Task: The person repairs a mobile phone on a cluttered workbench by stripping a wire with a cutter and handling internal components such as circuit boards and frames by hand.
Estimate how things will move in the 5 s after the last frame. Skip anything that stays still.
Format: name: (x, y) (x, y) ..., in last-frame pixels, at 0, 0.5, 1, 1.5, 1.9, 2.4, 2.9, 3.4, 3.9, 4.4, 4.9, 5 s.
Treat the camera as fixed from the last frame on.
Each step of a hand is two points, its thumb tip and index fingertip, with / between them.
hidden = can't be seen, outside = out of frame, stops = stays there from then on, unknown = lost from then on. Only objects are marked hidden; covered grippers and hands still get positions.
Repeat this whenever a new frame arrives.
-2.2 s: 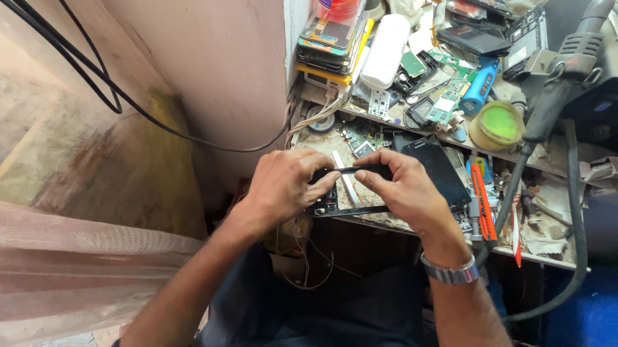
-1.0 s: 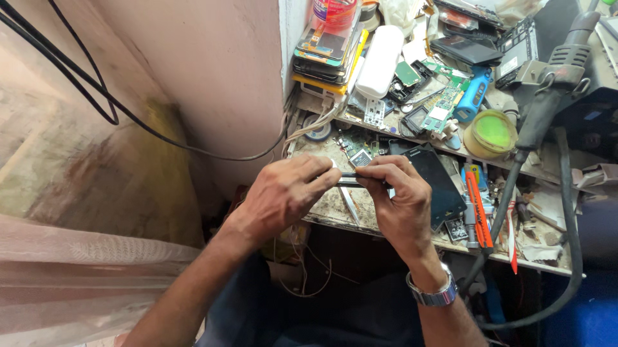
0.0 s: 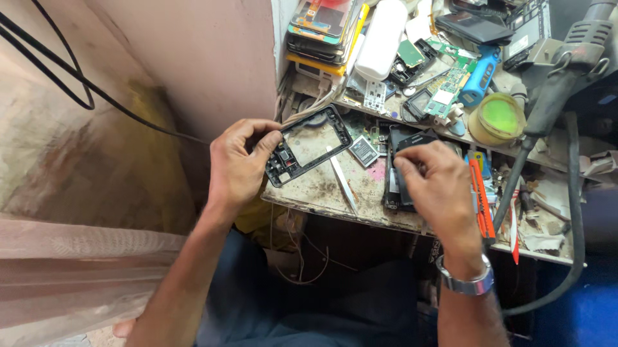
black phone mid-frame: (307, 147) (312, 153) (313, 157) (311, 161) stops
black phone screen panel: (421, 149) (421, 149) (427, 160) (431, 162) (435, 163) (438, 167) (438, 167) (436, 161) (442, 166) (437, 169) stops
dark phone body: (396, 169) (396, 169) (398, 160) (403, 158) (405, 158) (410, 173) (410, 173) (410, 158) (410, 159) (408, 168) stops
thin wire: (303, 270) (303, 270) (303, 270) (303, 270) (303, 270) (303, 270) (308, 268) (308, 268) (310, 268) (327, 257) stops
left hand: (279, 135)/(277, 126) (287, 143)/(282, 136) (289, 150)/(286, 141) (292, 159)/(289, 148) (343, 173)/(348, 162) (388, 168)/(388, 169) (391, 174)/(392, 162) (395, 176)/(393, 164) (387, 175)/(378, 170) (375, 193)/(373, 182) (369, 199)/(370, 185) (368, 198)/(369, 185)
right hand: (398, 160)/(401, 155) (385, 191)/(400, 168) (391, 204)/(393, 175) (399, 202)/(402, 187) (397, 205)/(404, 187) (431, 217)/(438, 204) (416, 213)/(422, 199) (407, 192)/(413, 183) (403, 193)/(407, 186) (386, 188)/(374, 194) stops

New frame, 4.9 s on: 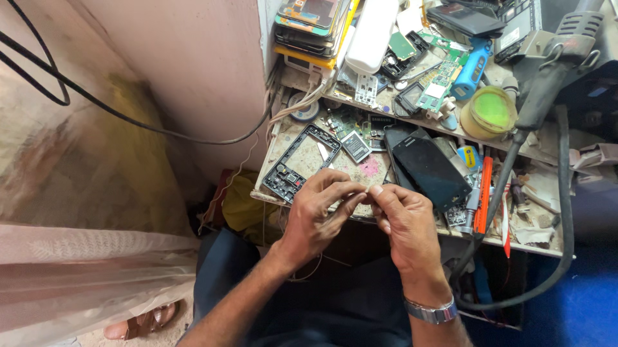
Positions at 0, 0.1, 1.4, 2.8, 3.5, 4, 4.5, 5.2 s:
orange utility cutter: (484, 194) (484, 194) (484, 194) (484, 194) (484, 194) (489, 187) (483, 204) (489, 227)
thin wire: (322, 255) (322, 255) (323, 254) (324, 254) (331, 253) stops
left hand: (361, 200)/(362, 185) (360, 199)/(362, 186) (358, 200)/(362, 180) (355, 200)/(352, 190) (338, 207)/(335, 200) (336, 223)/(333, 211) (334, 217)/(331, 212) (333, 218)/(331, 210)
right hand: (377, 188)/(367, 197) (375, 189)/(365, 198) (369, 195)/(365, 193) (371, 192)/(364, 198) (388, 196)/(388, 197) (481, 204)/(497, 211) (478, 223)/(497, 211) (495, 242)/(499, 223)

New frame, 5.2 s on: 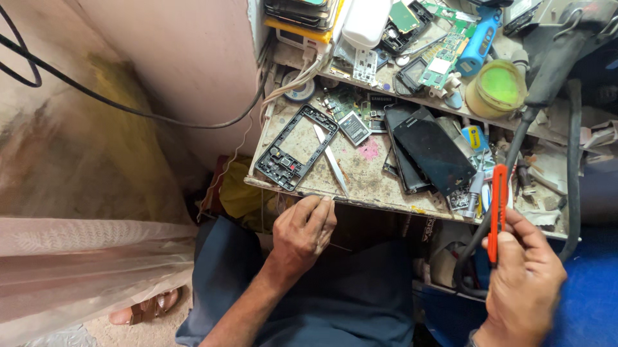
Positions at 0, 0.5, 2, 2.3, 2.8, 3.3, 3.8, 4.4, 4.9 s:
orange utility cutter: (497, 214) (392, 229) (372, 213) (373, 251) (380, 243) (374, 245) stops
right hand: (503, 230)/(507, 210) (397, 250)/(390, 223) (388, 227)/(369, 206) (386, 252)/(364, 238) (364, 229)/(364, 206) (357, 227)/(353, 213) (350, 231)/(347, 218) (353, 229)/(353, 212) (354, 229)/(354, 212)

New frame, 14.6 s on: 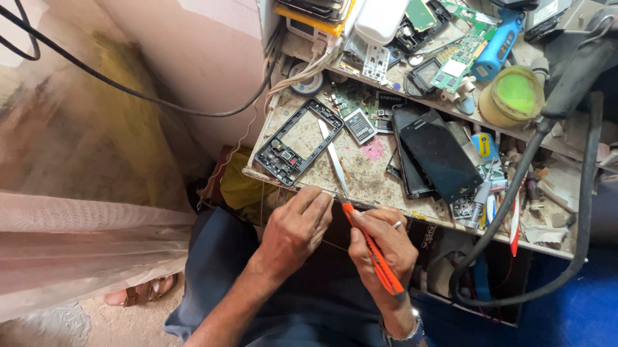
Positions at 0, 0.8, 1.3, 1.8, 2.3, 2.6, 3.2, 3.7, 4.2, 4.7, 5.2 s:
orange utility cutter: (373, 248) (370, 248) (371, 250) (380, 251) (385, 228) (386, 226) (376, 230) (366, 249) stops
thin wire: (324, 239) (323, 239) (325, 239) (326, 243) (332, 250) (327, 252) (319, 246) (320, 240) stops
left hand: (330, 209)/(330, 196) (328, 210)/(328, 195) (331, 210)/(330, 197) (331, 207)/(326, 199) (339, 228)/(337, 216) (334, 223)/(343, 209) (330, 207)/(326, 199) (322, 211)/(327, 193) (321, 210)/(328, 192) (323, 212)/(327, 195) (317, 217)/(329, 197)
right hand: (356, 228)/(356, 210) (354, 229)/(352, 213) (355, 230)/(353, 213) (356, 232)/(368, 210) (354, 216)/(357, 201) (355, 217)/(359, 202) (351, 217)/(363, 194) (348, 232)/(353, 218) (349, 231)/(351, 218) (351, 230)/(354, 217) (354, 229)/(356, 213)

